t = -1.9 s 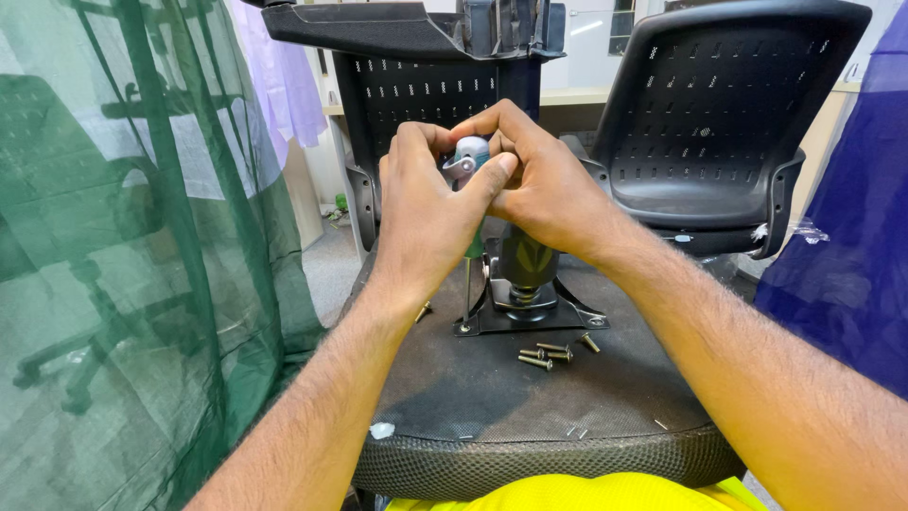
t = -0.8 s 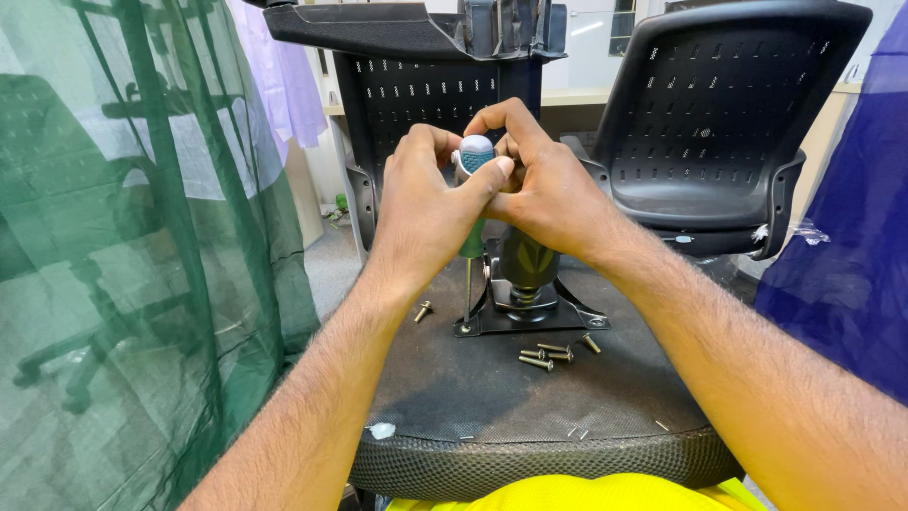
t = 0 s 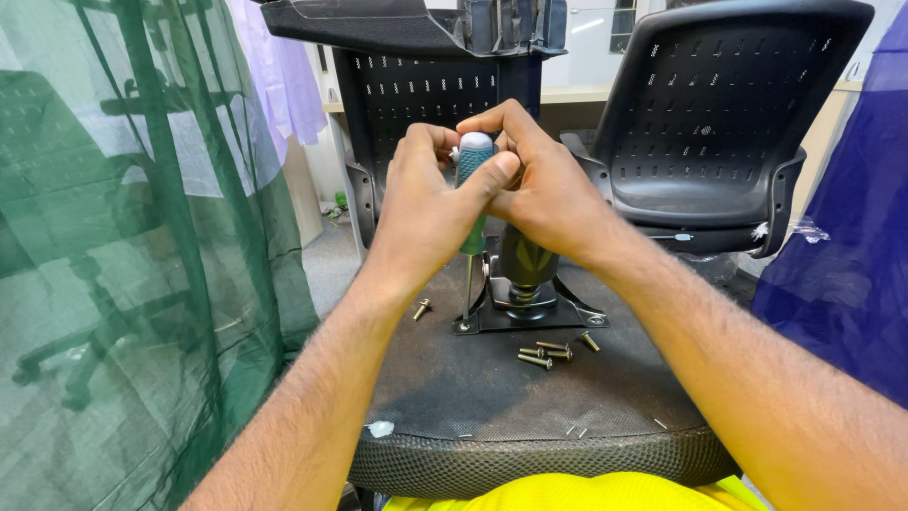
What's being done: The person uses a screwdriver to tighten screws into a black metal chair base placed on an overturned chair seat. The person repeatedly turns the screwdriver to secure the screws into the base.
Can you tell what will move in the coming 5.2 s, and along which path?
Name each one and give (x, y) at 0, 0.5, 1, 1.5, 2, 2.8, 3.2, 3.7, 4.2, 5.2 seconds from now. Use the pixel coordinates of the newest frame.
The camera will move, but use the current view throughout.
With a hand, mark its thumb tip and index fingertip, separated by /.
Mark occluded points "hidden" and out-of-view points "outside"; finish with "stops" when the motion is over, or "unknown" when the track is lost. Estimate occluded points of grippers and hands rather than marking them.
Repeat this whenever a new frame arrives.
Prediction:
left hand: (507, 162)/(460, 145) (473, 161)/(483, 153) (518, 174)/(467, 134) (477, 155)/(497, 148) (508, 169)/(455, 143) (498, 156)/(465, 142) (481, 159)/(473, 153) (493, 143)/(466, 132) (477, 157)/(482, 156) (495, 163)/(471, 148)
right hand: (458, 193)/(461, 128) (482, 204)/(450, 131) (455, 190)/(464, 132) (473, 204)/(454, 132) (469, 197)/(472, 132) (466, 194)/(465, 126) (464, 199)/(460, 119) (468, 192)/(463, 126) (476, 198)/(452, 123) (468, 210)/(469, 136)

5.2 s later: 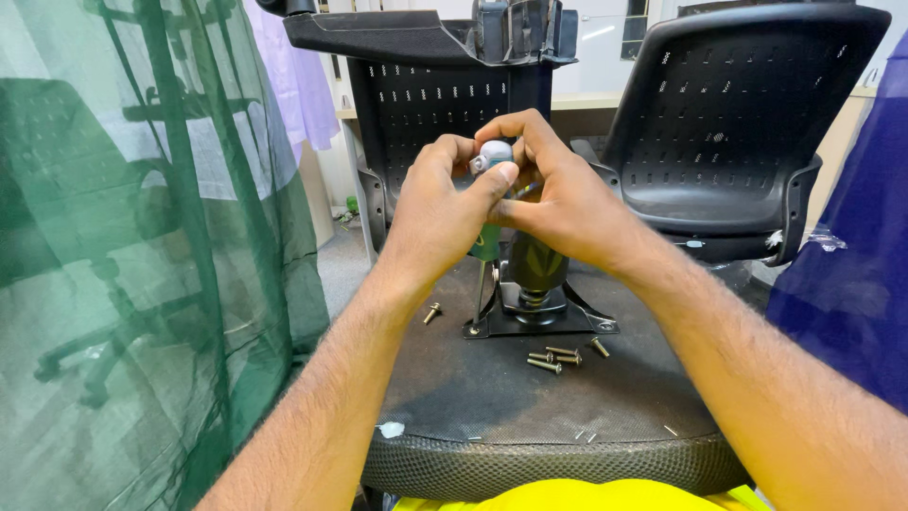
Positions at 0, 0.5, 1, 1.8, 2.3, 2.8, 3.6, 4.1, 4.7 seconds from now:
left hand: (506, 169)/(483, 155) (481, 159)/(480, 144) (503, 158)/(489, 155) (517, 175)/(474, 164) (480, 166)/(494, 159) (513, 162)/(474, 155) (521, 168)/(464, 156) (487, 169)/(495, 166) (503, 158)/(463, 155)
right hand: (479, 215)/(481, 143) (486, 198)/(469, 135) (479, 204)/(488, 138) (486, 201)/(489, 144) (493, 196)/(469, 137) (478, 203)/(486, 142) (493, 197)/(482, 138) (491, 207)/(474, 143) (462, 209)/(479, 139)

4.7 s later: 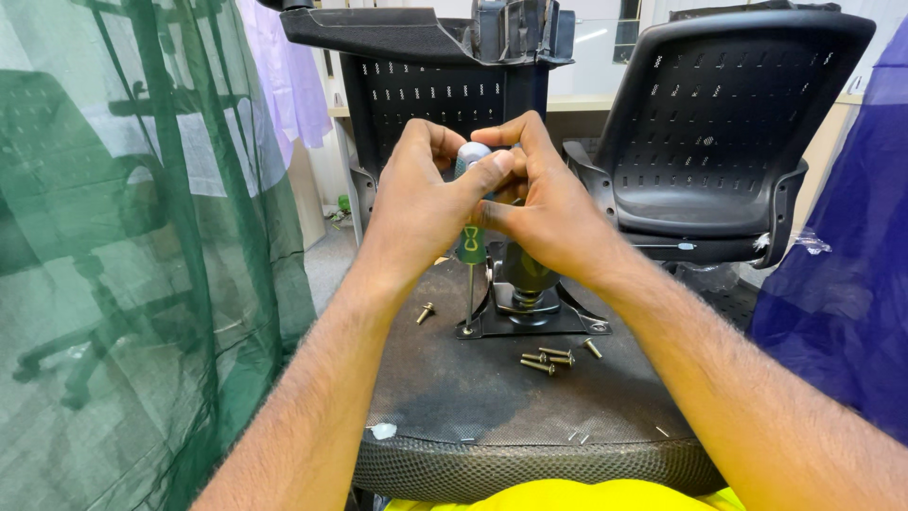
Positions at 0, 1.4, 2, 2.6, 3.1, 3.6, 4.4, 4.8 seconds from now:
left hand: (501, 160)/(461, 157) (485, 168)/(497, 155) (504, 172)/(453, 160) (461, 162)/(485, 146) (505, 174)/(460, 158) (466, 163)/(490, 145) (481, 153)/(492, 156) (481, 142)/(489, 141)
right hand: (459, 210)/(477, 140) (485, 209)/(466, 143) (476, 203)/(488, 142) (483, 201)/(467, 140) (480, 199)/(494, 143) (480, 201)/(463, 140) (485, 202)/(468, 144) (471, 203)/(472, 142)

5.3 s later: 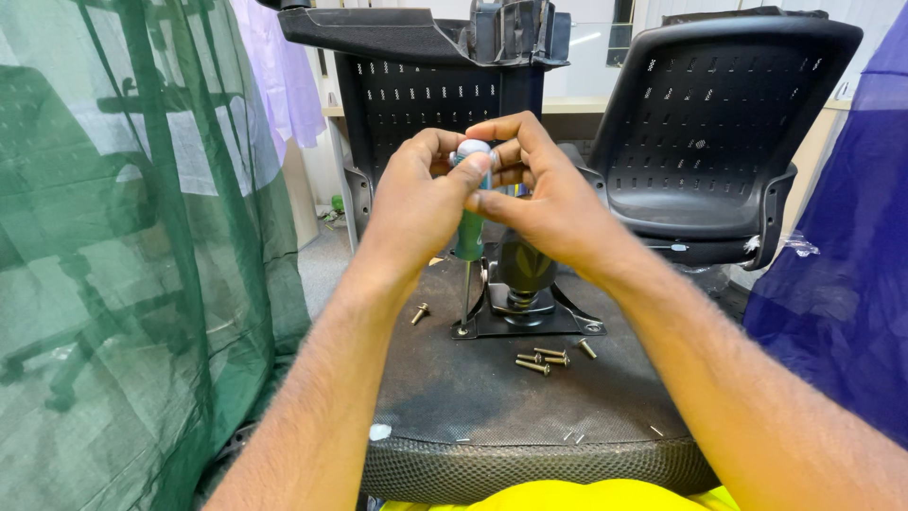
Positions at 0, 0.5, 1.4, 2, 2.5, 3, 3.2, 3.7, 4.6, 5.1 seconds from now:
green-handled screwdriver: (468, 233) (467, 234) (468, 233) (463, 236) (466, 233) (465, 232) (472, 234) (499, 234) (508, 233) (518, 233)
metal screw: (463, 331) (459, 332) (460, 332) (459, 333) (458, 330) (463, 329) (468, 332) (489, 332) (495, 332) (506, 334)
left hand: (483, 153)/(479, 149) (494, 159)/(467, 144) (467, 151)/(471, 147) (482, 161)/(483, 154) (479, 155)/(468, 148) (471, 157)/(478, 161) (470, 154)/(494, 148) (524, 159)/(509, 152) (529, 148)/(518, 144) (518, 145)/(532, 140)
right hand: (468, 202)/(469, 137) (467, 204)/(463, 140) (461, 202)/(456, 137) (466, 212)/(452, 140) (463, 209)/(467, 140) (471, 207)/(454, 138) (478, 206)/(457, 142) (494, 208)/(508, 146) (504, 210)/(513, 136) (517, 204)/(514, 133)

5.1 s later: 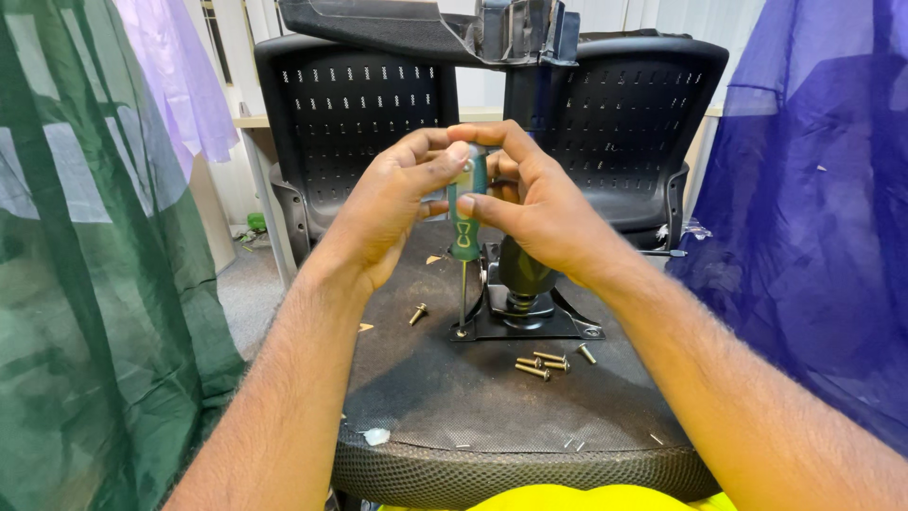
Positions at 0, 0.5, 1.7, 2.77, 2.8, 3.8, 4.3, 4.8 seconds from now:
green-handled screwdriver: (465, 234) (456, 235) (453, 238) (449, 234) (449, 234) (448, 235) (445, 238) (451, 233)
left hand: (459, 150)/(472, 145) (458, 157)/(465, 156) (438, 161)/(464, 152) (449, 153)/(461, 150) (450, 155)/(458, 151) (435, 152)/(446, 156) (459, 162)/(453, 159) (452, 159)/(455, 153)
right hand: (462, 206)/(454, 138) (451, 210)/(435, 136) (458, 209)/(443, 153) (453, 195)/(442, 143) (453, 194)/(444, 143) (447, 209)/(447, 140) (432, 219)/(444, 141) (450, 204)/(449, 132)

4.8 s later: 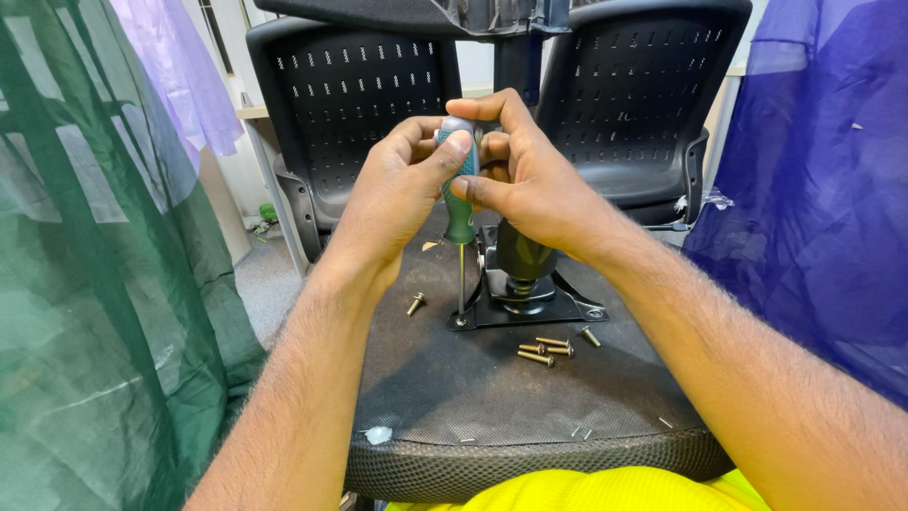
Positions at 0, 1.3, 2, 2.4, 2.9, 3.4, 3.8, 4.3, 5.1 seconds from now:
green-handled screwdriver: (460, 217) (459, 222) (455, 223) (443, 226) (445, 222) (443, 223) (440, 227) (443, 219) (452, 220)
left hand: (458, 138)/(462, 132) (482, 136)/(454, 125) (427, 135)/(465, 139) (387, 99)/(439, 120) (443, 124)/(452, 125) (409, 123)/(449, 137) (454, 125)/(440, 132) (424, 125)/(452, 137) (450, 130)/(445, 135)
right hand: (458, 187)/(454, 110) (453, 192)/(458, 122) (458, 192)/(433, 127) (422, 204)/(417, 129) (425, 203)/(434, 129) (442, 192)/(426, 121) (423, 194)/(424, 120) (437, 194)/(412, 119) (439, 202)/(439, 122)

